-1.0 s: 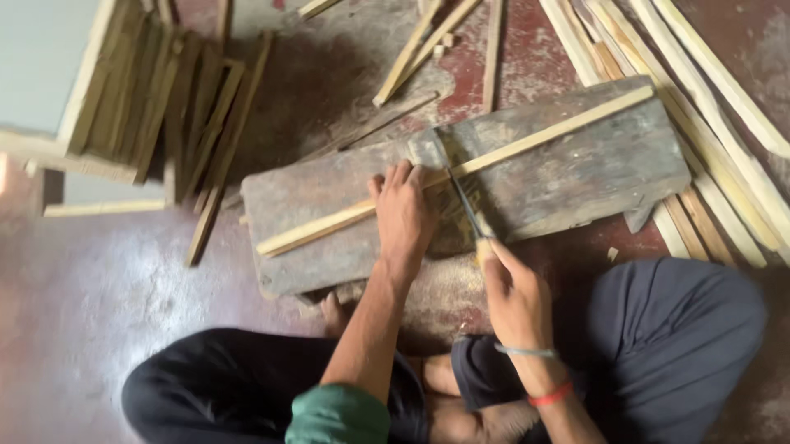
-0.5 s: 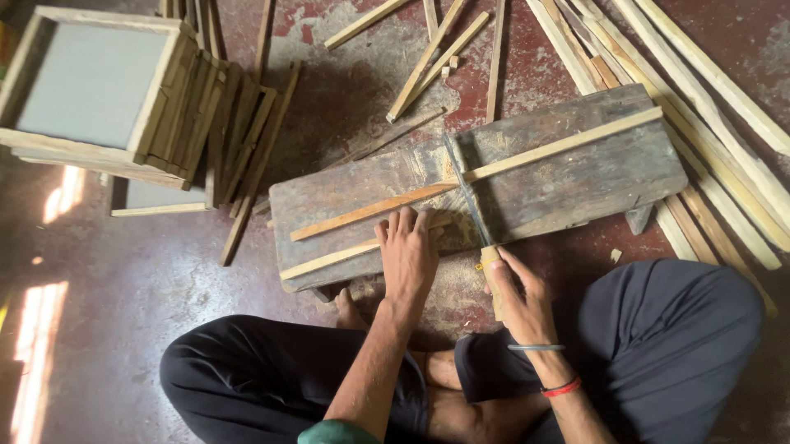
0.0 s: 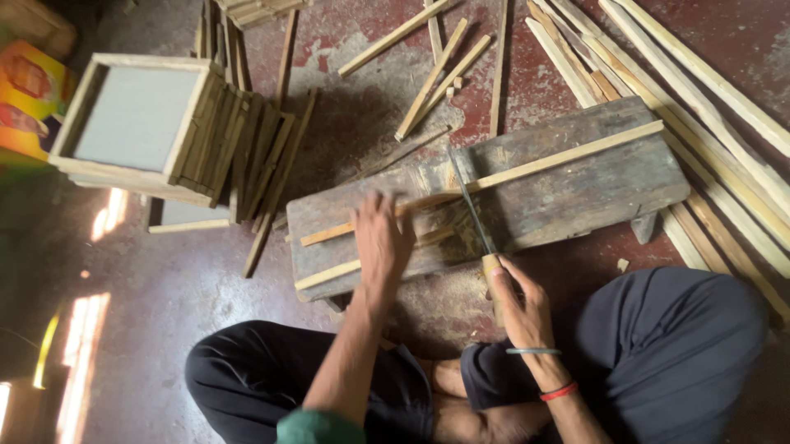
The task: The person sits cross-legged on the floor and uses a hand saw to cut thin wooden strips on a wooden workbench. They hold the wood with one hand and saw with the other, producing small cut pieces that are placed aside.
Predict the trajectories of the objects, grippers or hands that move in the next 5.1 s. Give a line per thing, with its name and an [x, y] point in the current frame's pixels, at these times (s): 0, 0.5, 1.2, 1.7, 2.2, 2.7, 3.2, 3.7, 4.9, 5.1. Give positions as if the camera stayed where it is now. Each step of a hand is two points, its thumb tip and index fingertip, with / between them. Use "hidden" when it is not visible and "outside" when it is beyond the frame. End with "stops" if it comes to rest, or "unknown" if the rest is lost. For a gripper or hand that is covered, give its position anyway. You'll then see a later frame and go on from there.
hand saw with wooden handle: [480, 228] [472, 230] [451, 242] [449, 243] [453, 216] [431, 207] [432, 207] [449, 212] [448, 204] [454, 229]
long thin wooden strip: [483, 184] [461, 184] [444, 198] [440, 204] [456, 198] [441, 200] [440, 204] [456, 205] [448, 188] [451, 201]
short thin wooden strip: [374, 258] [377, 234] [395, 222] [380, 217] stops
left hand: [408, 210]/[400, 199] [381, 236]/[370, 233] [424, 265]/[405, 252] [390, 222]/[392, 218] [393, 222]/[391, 209] [389, 220]/[390, 207] [411, 216]/[400, 203] [418, 224]/[415, 204] [415, 217]/[412, 199] [416, 212]/[412, 198]
right hand: [495, 271]/[496, 254] [492, 277]/[487, 258] [473, 282]/[475, 263] [472, 285]/[472, 264] [453, 267]/[466, 256] [433, 249]/[448, 242] [435, 250]/[451, 243] [451, 254]/[467, 252] [452, 269]/[465, 258] [452, 259]/[463, 247]

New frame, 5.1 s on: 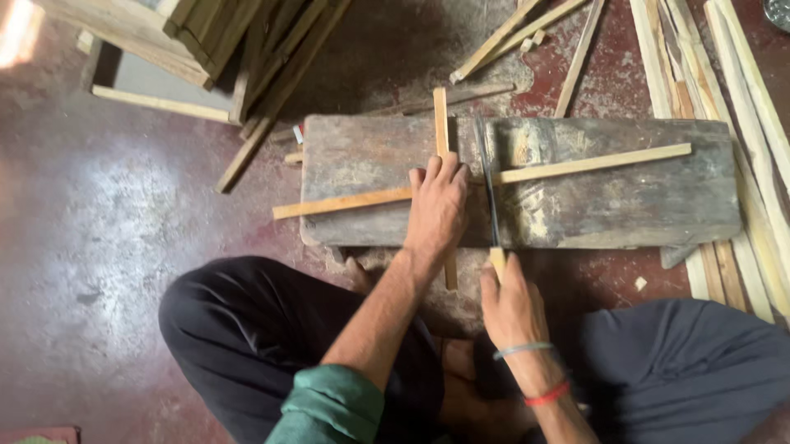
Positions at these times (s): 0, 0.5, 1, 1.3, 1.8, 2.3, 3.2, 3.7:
hand saw with wooden handle: [492, 216] [482, 155] [494, 231] [493, 197] [502, 228] [486, 202] [493, 194] [489, 166]
long thin wooden strip: [483, 180] [483, 172] [489, 204] [490, 195] [497, 199] [485, 158] [488, 173] [493, 174]
left hand: [461, 186]/[462, 168] [463, 203]/[468, 184] [460, 204]/[468, 181] [466, 207]/[471, 183] [461, 209]/[470, 190] [460, 190]/[467, 169] [464, 190]/[465, 169] [456, 203]/[466, 183]
right hand: [484, 248]/[494, 237] [480, 226]/[491, 222] [485, 254]/[493, 239] [485, 240]/[496, 229] [486, 266]/[494, 260] [475, 263]/[479, 264] [511, 243]/[501, 237] [507, 212]/[496, 218]

